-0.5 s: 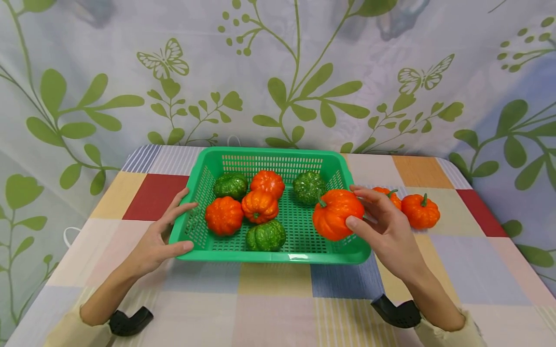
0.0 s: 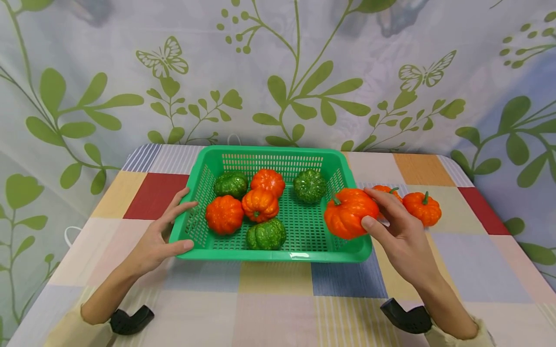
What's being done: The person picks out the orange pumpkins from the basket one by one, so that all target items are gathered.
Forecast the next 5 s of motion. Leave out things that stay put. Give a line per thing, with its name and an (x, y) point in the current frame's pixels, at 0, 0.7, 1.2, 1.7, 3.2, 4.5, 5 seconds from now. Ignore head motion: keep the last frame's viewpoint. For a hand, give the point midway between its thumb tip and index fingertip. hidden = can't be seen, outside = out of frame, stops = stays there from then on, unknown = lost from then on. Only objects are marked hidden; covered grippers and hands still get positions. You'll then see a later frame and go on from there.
orange toy pumpkin: (350, 213) (374, 221) (387, 219) (394, 227) (394, 236) stops
right hand: (368, 206) (397, 217) (408, 223) (415, 231) (404, 232) (403, 231) (416, 231)

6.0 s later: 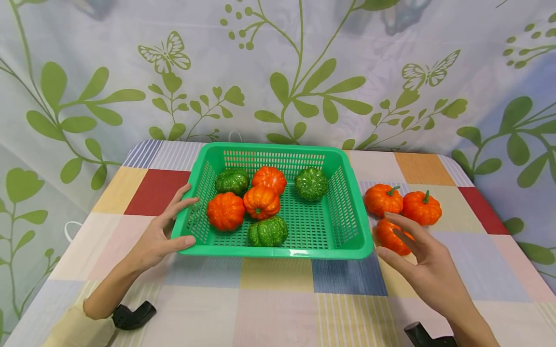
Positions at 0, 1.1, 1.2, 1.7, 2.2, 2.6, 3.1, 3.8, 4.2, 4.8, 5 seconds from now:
right hand: (385, 235) (290, 214) (282, 212) (269, 199) (267, 199) (266, 197) (268, 197) (266, 197) (267, 193) (266, 190) (268, 188)

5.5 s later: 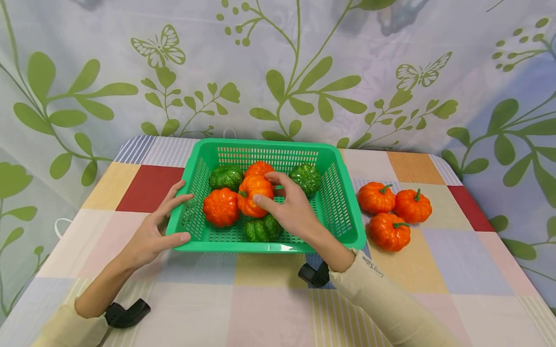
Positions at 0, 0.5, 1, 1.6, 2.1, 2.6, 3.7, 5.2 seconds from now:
orange toy pumpkin: (255, 196) (255, 198) (256, 199) (264, 202) (277, 205) (304, 209) (373, 232) (442, 236)
right hand: (263, 186) (261, 187) (264, 192) (271, 195) (283, 201) (307, 205) (380, 230) (456, 234)

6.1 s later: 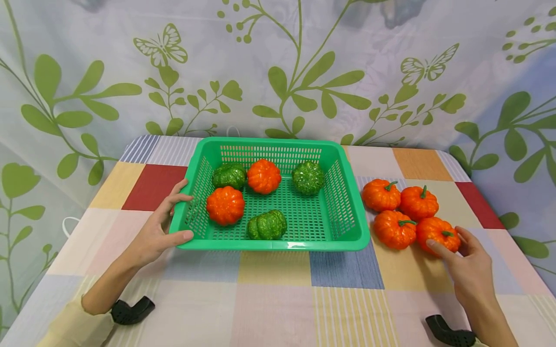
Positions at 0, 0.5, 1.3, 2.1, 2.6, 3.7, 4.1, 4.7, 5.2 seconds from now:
right hand: (451, 232) (448, 232) (447, 233) (438, 225) (400, 215) (293, 202) (244, 207) (225, 204) (229, 203)

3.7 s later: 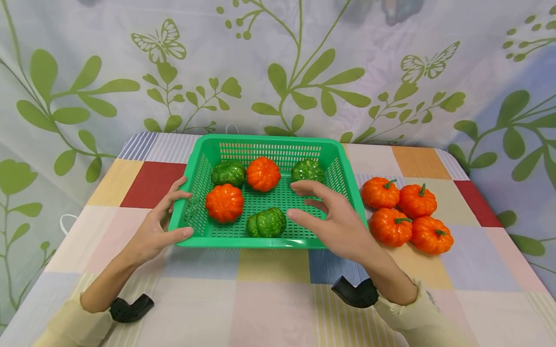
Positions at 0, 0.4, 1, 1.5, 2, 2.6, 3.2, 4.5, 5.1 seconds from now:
orange toy pumpkin: (224, 203) (224, 203) (224, 203) (222, 206) (220, 212) (219, 218) (217, 215) (219, 203) (220, 203)
right hand: (293, 200) (244, 205) (224, 201) (228, 200) (228, 206) (225, 210) (223, 203) (224, 193) (223, 189)

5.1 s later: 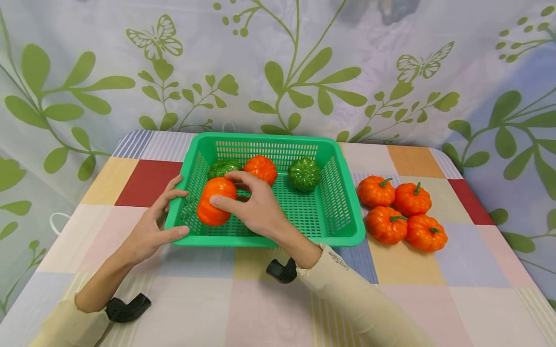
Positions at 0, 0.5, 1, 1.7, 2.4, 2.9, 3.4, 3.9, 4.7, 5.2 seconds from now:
orange toy pumpkin: (217, 201) (219, 201) (226, 204) (254, 202) (275, 210) (291, 222) (310, 227) (338, 233) (379, 249) (395, 256)
right hand: (220, 188) (222, 187) (225, 189) (256, 188) (277, 195) (289, 219) (311, 226) (344, 234) (389, 252) (405, 257)

